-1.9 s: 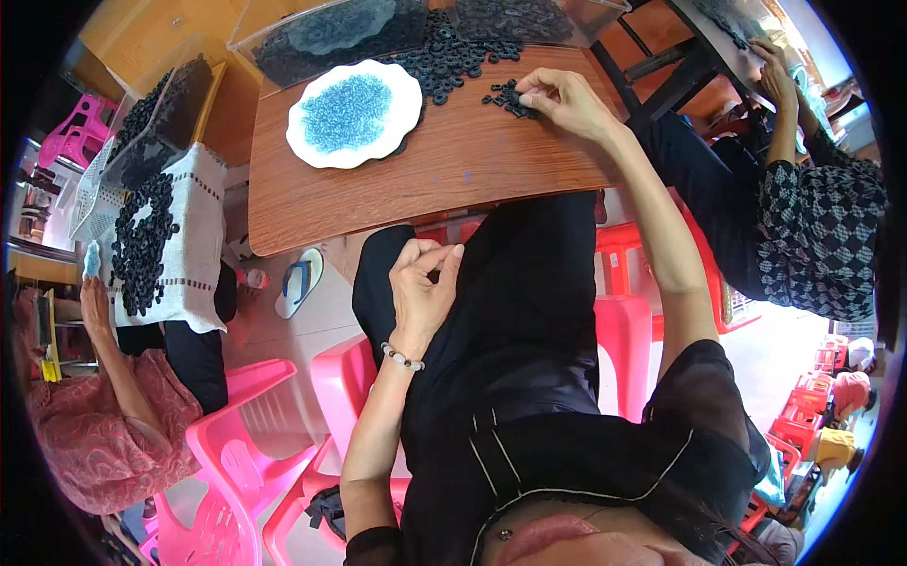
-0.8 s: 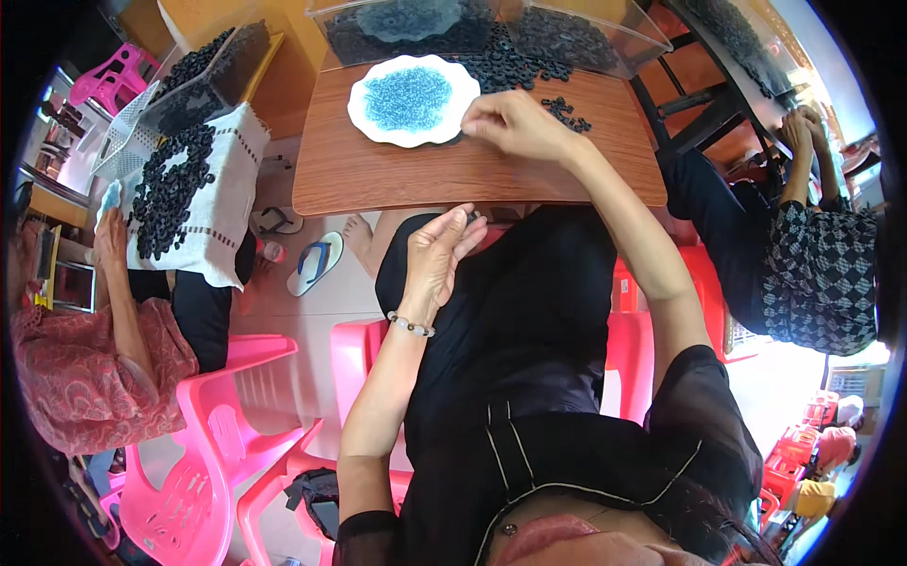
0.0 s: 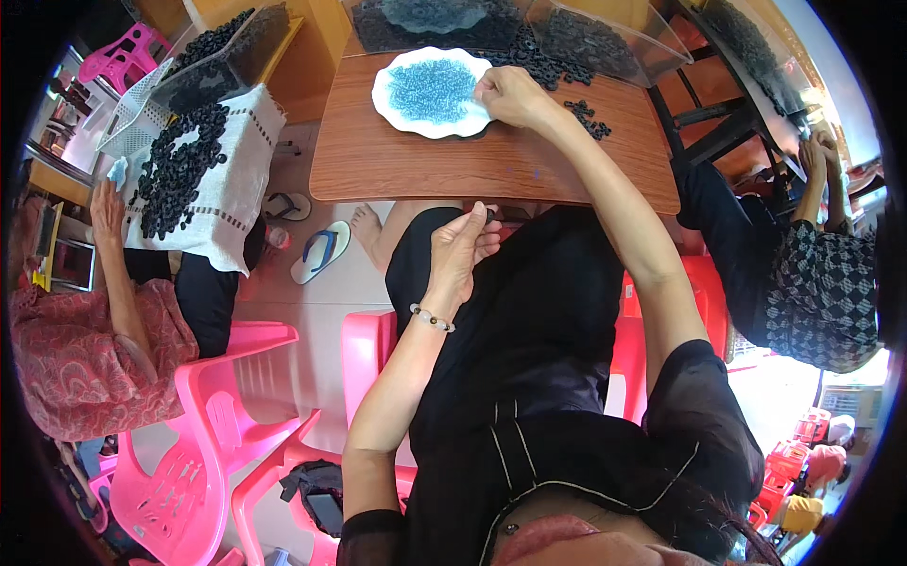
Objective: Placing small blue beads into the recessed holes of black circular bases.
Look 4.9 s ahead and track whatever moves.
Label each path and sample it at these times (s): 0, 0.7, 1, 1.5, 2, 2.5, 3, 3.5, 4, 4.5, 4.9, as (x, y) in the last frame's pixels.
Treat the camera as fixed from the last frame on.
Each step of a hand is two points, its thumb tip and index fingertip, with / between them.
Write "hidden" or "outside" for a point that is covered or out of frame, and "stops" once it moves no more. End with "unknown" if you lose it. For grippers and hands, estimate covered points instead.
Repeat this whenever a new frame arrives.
black circular base: (490, 215) (487, 210) (489, 210) (494, 223) (499, 237) (501, 228) (497, 221) (499, 220) (503, 223) (499, 223) (520, 219)
left hand: (478, 205)/(494, 210) (474, 202)/(493, 199) (473, 203)/(495, 205) (496, 218)/(511, 217) (486, 225)/(498, 222) (501, 235)/(511, 223) (499, 228)/(505, 214) (502, 227)/(506, 213) (505, 230)/(510, 219) (505, 229)/(509, 217) (529, 231)/(530, 208)
right hand: (478, 95)/(485, 97) (491, 127)/(491, 123) (510, 202)/(508, 199) (518, 222)/(515, 212) (512, 230)/(509, 222) (528, 220)/(521, 215) (612, 135)/(615, 130) (601, 129)/(605, 122) (612, 127)/(612, 124) (606, 134)/(607, 131) (563, 203)/(552, 198)

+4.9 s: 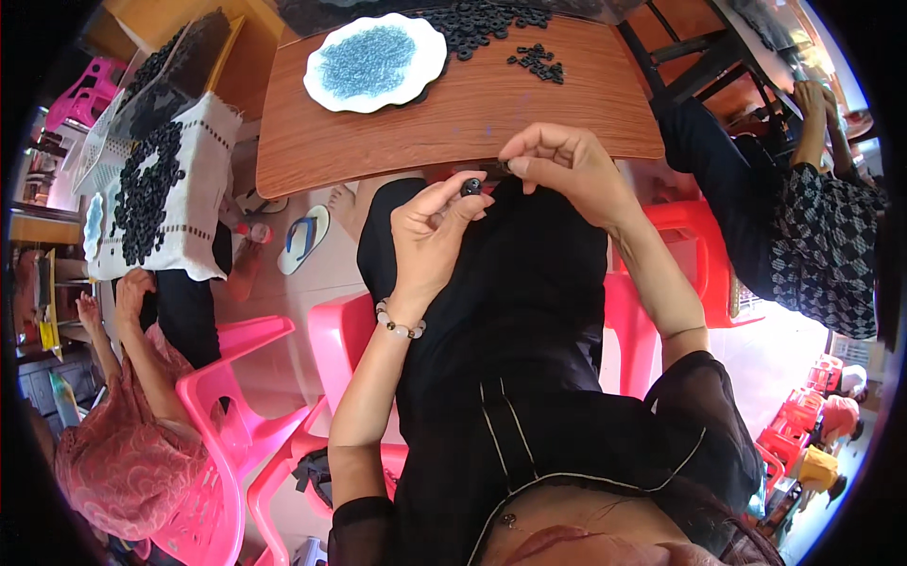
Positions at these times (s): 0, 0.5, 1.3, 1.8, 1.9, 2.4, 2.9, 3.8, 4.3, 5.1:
black circular base: (471, 187) (478, 191) (484, 197) (488, 203) (488, 204) (490, 215) (502, 200) (498, 214) (497, 206) hidden
small black plastic insert: (506, 166) (494, 184) (495, 195) hidden hidden hidden (514, 195) (504, 193) (498, 192) hidden
left hand: (481, 198)/(481, 173) (488, 203)/(485, 177) (487, 207)/(486, 188) (491, 212)/(490, 194) (491, 214)/(490, 195) (492, 221)/(491, 201) (505, 214)/(505, 189) (499, 223)/(500, 196) (505, 224)/(490, 192) (489, 209)/(479, 203)
right hand: (516, 162)/(504, 158) (506, 185)/(498, 174) (507, 196)/(505, 188) (507, 199)/(506, 196) (508, 202)/(509, 199) (507, 212)/(514, 209) (526, 185)/(499, 188) (512, 191)/(479, 216) (524, 145)/(492, 202) (513, 130)/(521, 120)

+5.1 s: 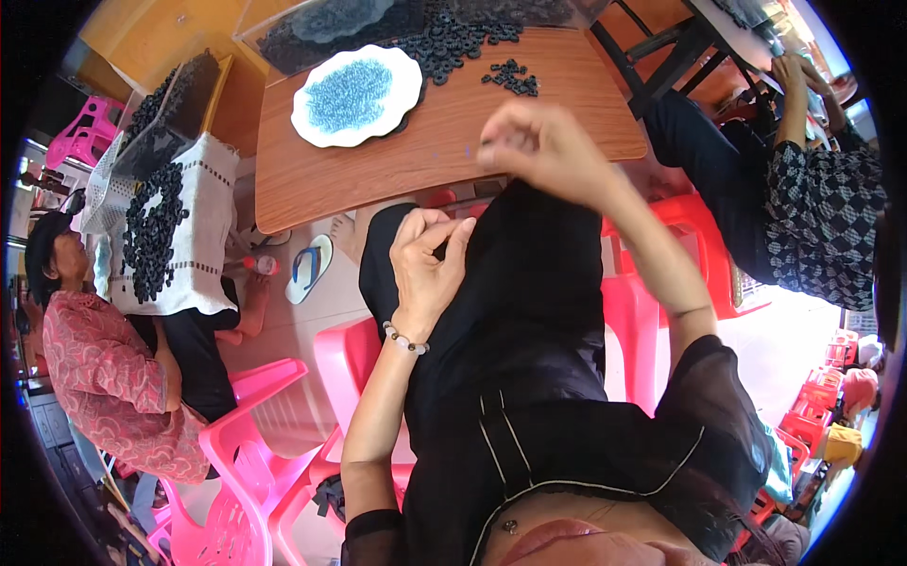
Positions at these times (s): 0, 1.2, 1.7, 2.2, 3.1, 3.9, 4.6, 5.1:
left hand: (472, 226)/(462, 221) (472, 219)/(465, 225) (471, 218)/(467, 224) (408, 176)/(442, 186) (373, 167)/(388, 162) (377, 169)/(396, 166) (385, 170)/(401, 170) (389, 169)/(407, 170)
right hand: (484, 149)/(491, 139) (456, 82)/(457, 71) (453, 79)/(457, 74) (434, 185)/(420, 173) (377, 137)/(365, 131) (354, 83)/(351, 81) (341, 91)/(348, 86) (345, 84)/(352, 82)

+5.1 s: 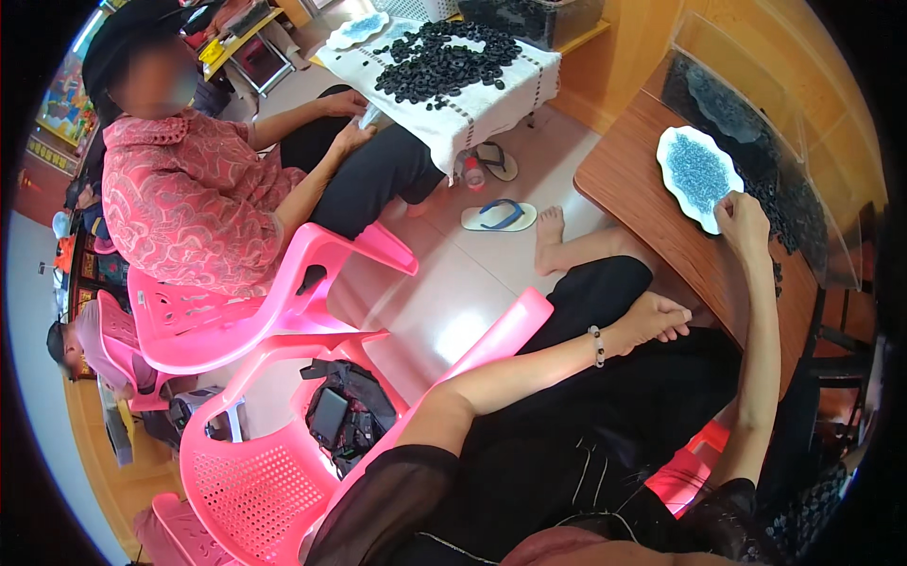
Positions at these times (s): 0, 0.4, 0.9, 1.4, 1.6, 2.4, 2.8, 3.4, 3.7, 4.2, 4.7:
black circular base: hidden hidden hidden hidden (699, 300) (669, 287) (669, 284) (661, 279) (663, 281) (663, 290) (667, 296)
small blue bead: hidden hidden hidden hidden (711, 281) (688, 291) (687, 290) hidden hidden hidden hidden
left hand: (688, 314)/(688, 321) (689, 317)/(688, 328) (689, 321)/(689, 329) (689, 308)/(693, 316) (694, 298)/(701, 305) (666, 287)/(680, 285) (668, 290)/(678, 279) (655, 267)/(669, 270) (658, 269)/(669, 272) (658, 273)/(658, 291) (666, 284)/(668, 292)
right hand: (724, 207)/(727, 210) (729, 205)/(732, 212) (738, 208)/(738, 212) (725, 255)/(724, 249) (718, 289)/(718, 282) (697, 293)/(693, 287) (693, 294)/(690, 285) (676, 304)/(682, 293) (676, 304)/(682, 294) (671, 302)/(680, 283) (674, 302)/(679, 292)

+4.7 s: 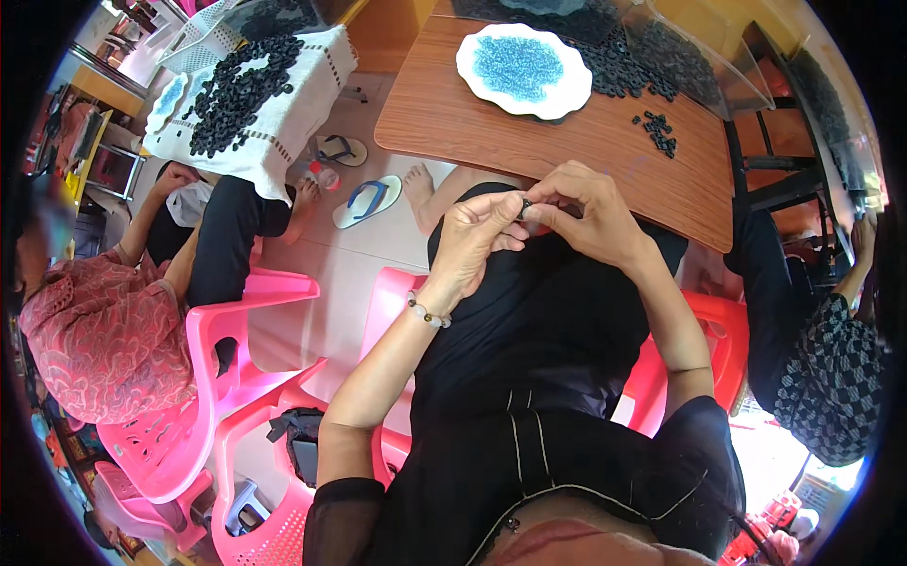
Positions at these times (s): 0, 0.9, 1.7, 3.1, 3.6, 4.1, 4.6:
black circular base: (524, 208) (533, 207) (536, 212) (532, 215) (529, 213) (530, 214) (552, 215)
left hand: (513, 197)/(528, 202) (528, 218)/(541, 200) (535, 220)/(545, 211) (536, 224)/(541, 212) (538, 224)/(538, 202) (536, 223)/(538, 207) (552, 223)/(554, 211)
right hand: (534, 210)/(535, 198) (573, 87)/(571, 84) (587, 67)/(590, 65) (599, 92)/(600, 82) (618, 88)/(616, 78) (596, 89)/(594, 85) (578, 91)/(580, 87)

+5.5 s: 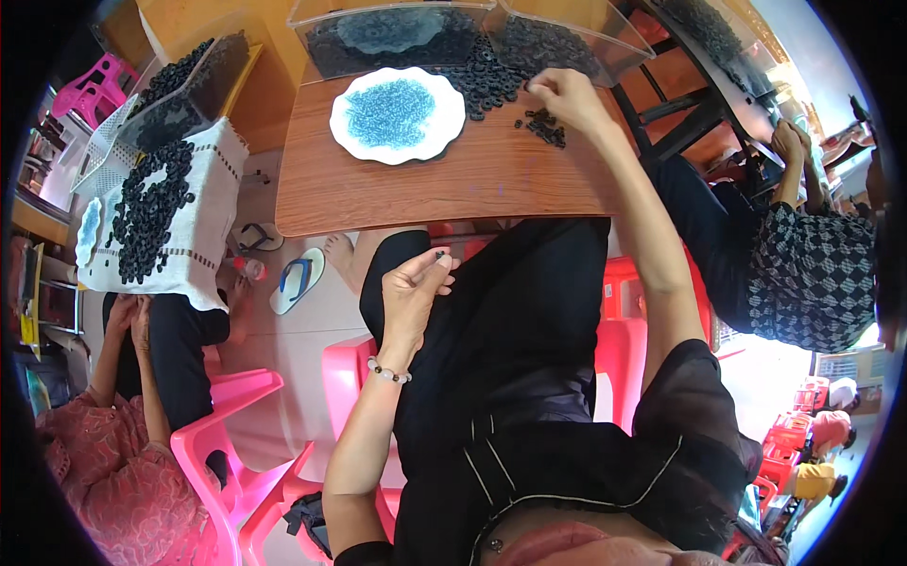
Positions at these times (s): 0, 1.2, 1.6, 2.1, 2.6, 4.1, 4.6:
black circular base: (441, 256) (413, 251) (419, 250) (427, 248) (433, 247) (462, 250) (468, 253)
small black plastic insert: hidden hidden hidden hidden (425, 242) (471, 246) (476, 254)
left hand: (447, 259)/(448, 249) (422, 257)/(422, 240) (444, 241)/(443, 232) (447, 236)/(450, 236) (451, 234)/(453, 233) (465, 258)/(464, 240) (467, 263)/(464, 245)
right hand: (531, 89)/(532, 90) (480, 152)/(479, 144) (405, 232)/(404, 226) (415, 234)/(407, 230) (431, 234)/(423, 230) (481, 246)/(477, 240) (479, 251)/(481, 245)

